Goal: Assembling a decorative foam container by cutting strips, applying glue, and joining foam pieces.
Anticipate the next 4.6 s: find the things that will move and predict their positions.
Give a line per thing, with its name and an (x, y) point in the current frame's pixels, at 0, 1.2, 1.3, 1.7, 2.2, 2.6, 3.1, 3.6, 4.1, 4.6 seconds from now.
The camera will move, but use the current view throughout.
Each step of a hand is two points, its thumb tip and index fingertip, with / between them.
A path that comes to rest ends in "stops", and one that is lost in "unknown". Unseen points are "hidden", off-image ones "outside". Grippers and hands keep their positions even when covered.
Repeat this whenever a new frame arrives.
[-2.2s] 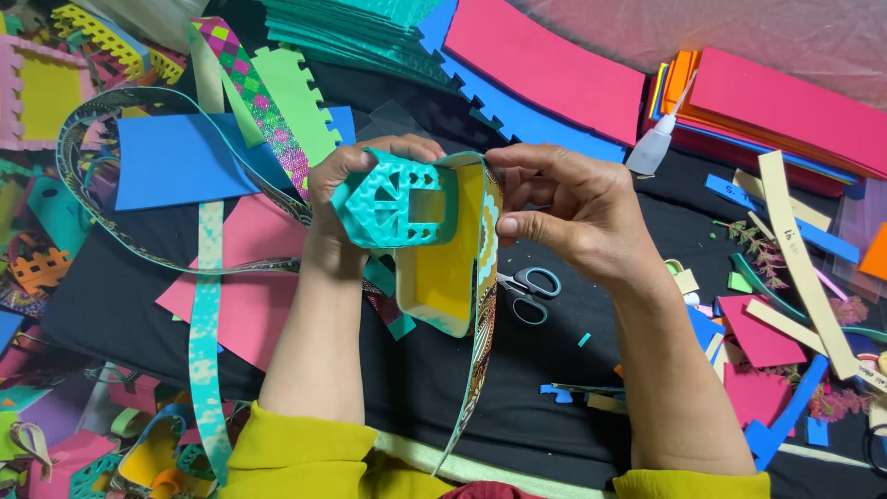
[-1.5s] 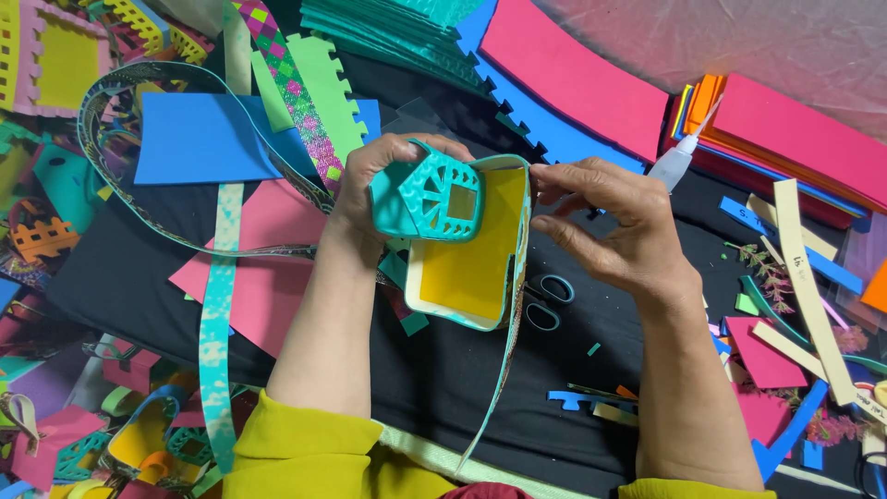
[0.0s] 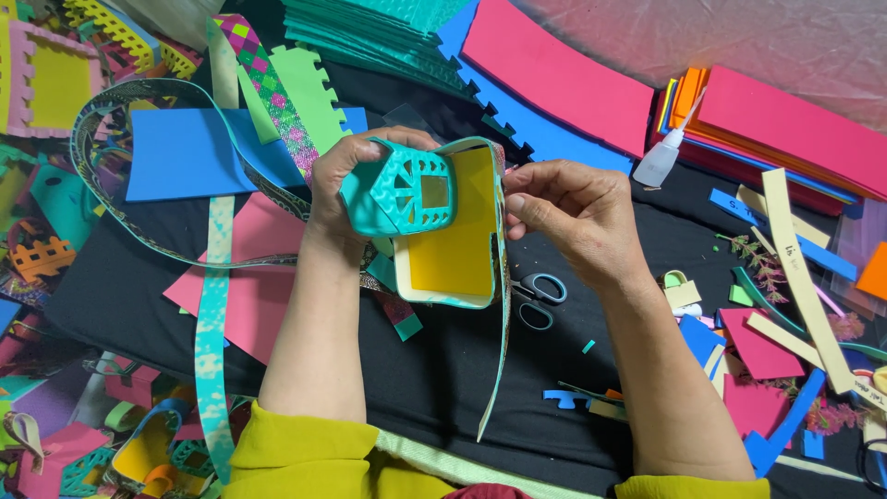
teal foam house on yellow base: (424, 215) (431, 223) (431, 223) (433, 224) (437, 223) (414, 331) stops
long batik-patterned foam strip with cream back: (503, 256) (510, 262) (508, 262) (509, 262) (547, 252) (568, 234) (539, 246) (429, 274) (418, 259) (416, 235)
small scissors with grey-blue handles: (529, 295) (529, 295) (529, 295) (529, 295) (529, 295) (529, 295) (529, 295) (524, 287) (593, 251) (541, 231)
left hand: (376, 151)/(431, 143) (387, 147)/(437, 158) (388, 148)/(438, 159) (395, 150)/(442, 162) (384, 144)/(403, 94) (599, 319)/(577, 260) (546, 237)/(541, 242) (464, 212)/(463, 219) (440, 194)/(446, 201) (440, 172)/(445, 180)
right hand: (506, 204)/(502, 181) (521, 222)/(498, 208) (519, 225)/(500, 208) (529, 225)/(509, 218) (576, 220)/(564, 211) (601, 222)/(592, 217) (579, 214)/(564, 223) (553, 321)/(553, 283) (609, 275)/(588, 256) (542, 277)/(535, 245)

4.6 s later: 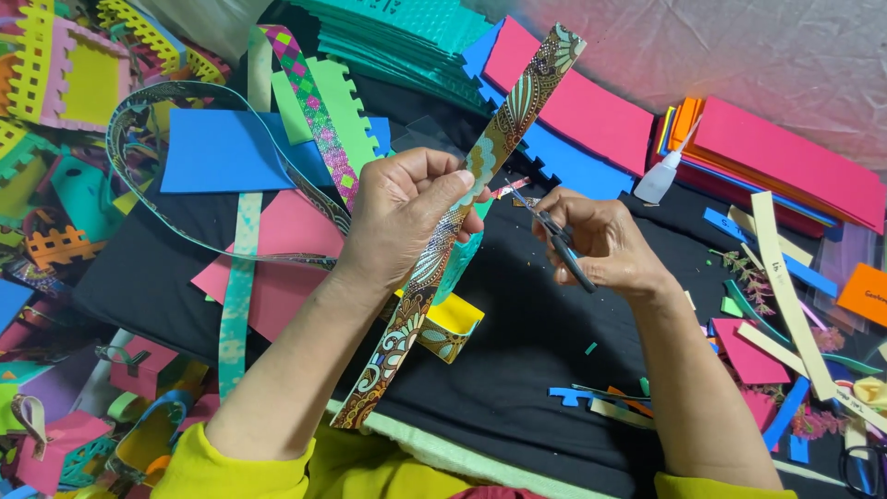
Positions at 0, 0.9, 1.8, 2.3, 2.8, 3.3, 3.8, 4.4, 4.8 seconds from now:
teal foam house on yellow base: (450, 298) (450, 298) (450, 298) (450, 298) (450, 298) (450, 298) (450, 298) (477, 257) (394, 149)
long batik-patterned foam strip with cream back: (449, 229) (459, 257) (443, 270) (381, 320) (366, 329) (328, 111) (263, 224) stops
small scissors with grey-blue handles: (554, 236) (541, 240) (538, 255) (534, 258) (527, 260) (578, 257) (572, 258) (564, 264) (564, 264)
left hand: (473, 174)/(476, 182) (503, 201)/(502, 209) (497, 216)/(496, 222) (489, 233)/(490, 233) (490, 253)/(493, 251) (342, 111)/(339, 82) (427, 374)/(442, 211) (484, 259)/(436, 102) (369, 150)/(350, 58)
right hand: (554, 277)/(548, 249) (539, 280)/(546, 260) (531, 287)/(549, 290) (525, 290)/(549, 293) (516, 293)/(541, 294) (589, 278)/(601, 255) (581, 276)/(601, 270) (559, 319)/(521, 182) (679, 168)/(701, 155)

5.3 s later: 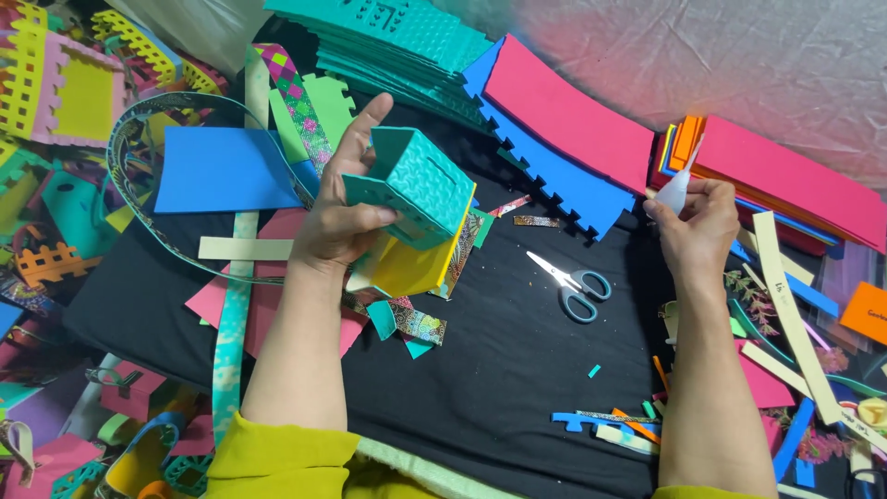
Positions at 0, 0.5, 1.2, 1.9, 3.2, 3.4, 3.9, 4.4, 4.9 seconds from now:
teal foam house on yellow base: (412, 205) (402, 219) (402, 223) (401, 223) (402, 210) stops
small white glue bottle: (672, 193) (546, 252) (493, 247) (479, 257) (489, 238) (489, 238) (485, 240) (479, 241) (487, 243)
left hand: (393, 206)/(388, 97) (385, 220)/(406, 106) (384, 226)/(422, 126) (390, 229)/(426, 128) (396, 219)/(421, 126) (397, 218)/(421, 126) (394, 217)/(419, 126) (396, 221)/(422, 131) (386, 218)/(414, 127)
right hand: (647, 200)/(692, 189) (566, 266)/(579, 236) (546, 268)/(557, 233) (532, 265)/(537, 249) (541, 233)/(541, 233) (539, 234)/(540, 234) stops

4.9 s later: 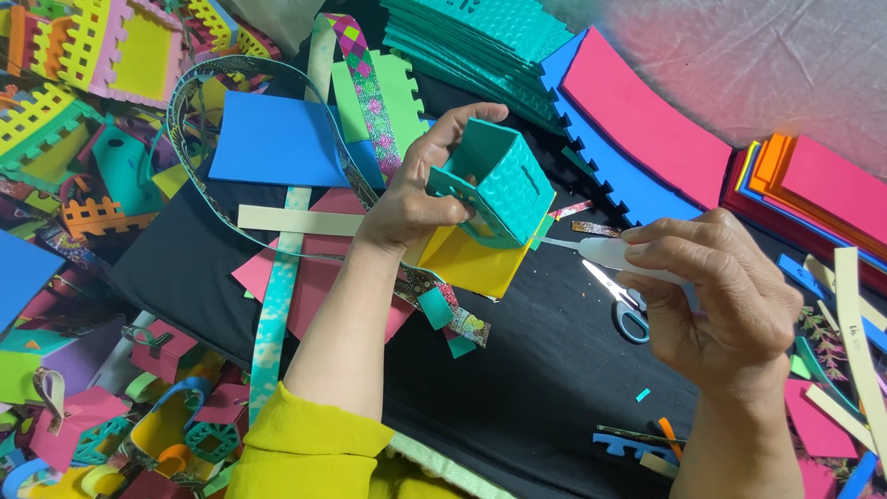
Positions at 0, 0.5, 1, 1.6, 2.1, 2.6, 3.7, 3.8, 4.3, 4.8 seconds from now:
teal foam house on yellow base: (488, 204) (484, 200) (482, 198) (483, 196) (483, 197) (483, 197) (472, 186) (471, 185) (486, 201) (489, 211)
small white glue bottle: (624, 255) (626, 257) (624, 264) (615, 270) (612, 269) (611, 272) (641, 224) (640, 224) (637, 227) (648, 237)
left hand: (464, 210)/(500, 115) (461, 203)/(492, 109) (456, 198)/(485, 105) (457, 197)/(489, 107) (456, 199)/(487, 106) (457, 198)/(487, 107) (445, 188)/(468, 93) (446, 189)/(468, 92) (457, 206)/(489, 107) (462, 215)/(501, 119)
right hand: (633, 252)/(636, 254) (630, 259)/(639, 257) (630, 273)/(642, 265) (624, 277)/(629, 273) (624, 272)/(627, 270) (618, 284)/(622, 273) (643, 230)/(661, 200) (644, 228)/(658, 201) (644, 228)/(650, 199) (663, 243)/(663, 212)

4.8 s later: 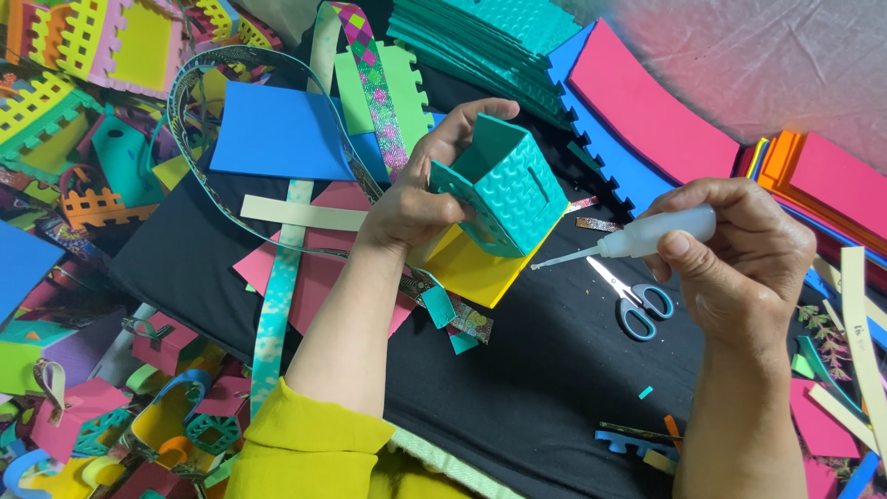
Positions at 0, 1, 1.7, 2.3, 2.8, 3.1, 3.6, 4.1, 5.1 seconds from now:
teal foam house on yellow base: (495, 205) (491, 201) (487, 196) (485, 192) (486, 192) (485, 192) (483, 186) (454, 150) (448, 145)
small white glue bottle: (656, 233) (623, 290) (637, 306) (606, 316) (600, 317) (625, 321) (791, 151) (648, 208) (512, 239)
left hand: (467, 209)/(507, 111) (464, 204)/(503, 106) (462, 201)/(498, 104) (458, 195)/(491, 98) (459, 196)/(492, 99) (458, 196)/(491, 100) (457, 190)/(489, 93) (424, 161)/(439, 61) (421, 155)/(422, 68)
right hand: (671, 240)/(671, 208) (626, 303)/(648, 274) (649, 318)/(679, 303) (608, 331)/(637, 312) (604, 333)/(620, 319) (639, 335)/(668, 324) (751, 164)/(840, 123) (644, 240)/(655, 195) (504, 257)/(516, 222)

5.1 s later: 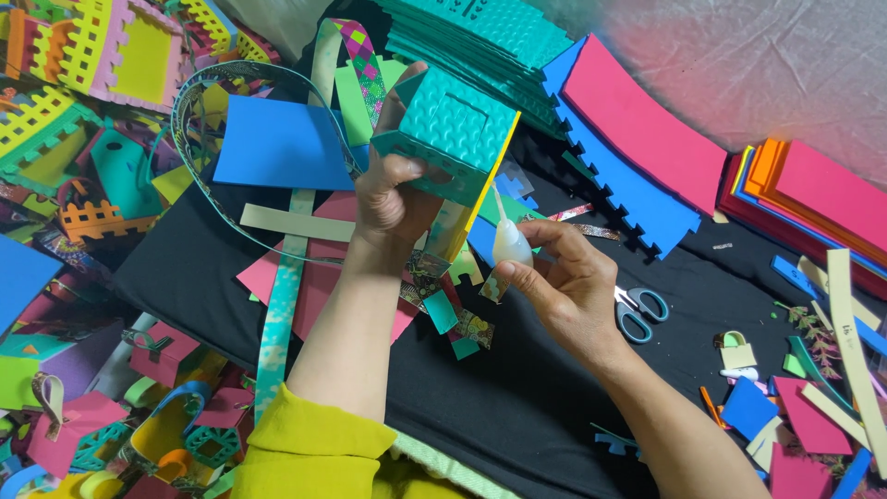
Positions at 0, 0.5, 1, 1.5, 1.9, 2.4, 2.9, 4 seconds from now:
teal foam house on yellow base: (446, 155) (451, 158) (464, 160) (458, 157) (464, 160) (467, 162) (460, 159) (476, 182)
short batik-patterned foam strip: (492, 284) (492, 284) (492, 284) (492, 284) (492, 284) (492, 284) (492, 284) (633, 298)
small white glue bottle: (510, 245) (530, 237) (524, 235) (515, 247) (770, 184) (739, 215) (729, 221) (729, 221)
left hand: (420, 165)/(421, 82) (422, 170)/(428, 74) (437, 163)/(429, 78) (433, 166)/(425, 89) (439, 166)/(441, 81) (440, 167)/(446, 84) (434, 167)/(438, 80) (454, 188)/(457, 91)
right hand: (503, 263)/(513, 229) (522, 262)/(532, 228) (508, 256)/(522, 223) (496, 267)/(509, 234) (737, 199)/(768, 178) (712, 220)/(736, 207) (741, 241)/(774, 232) (615, 293)/(632, 273)

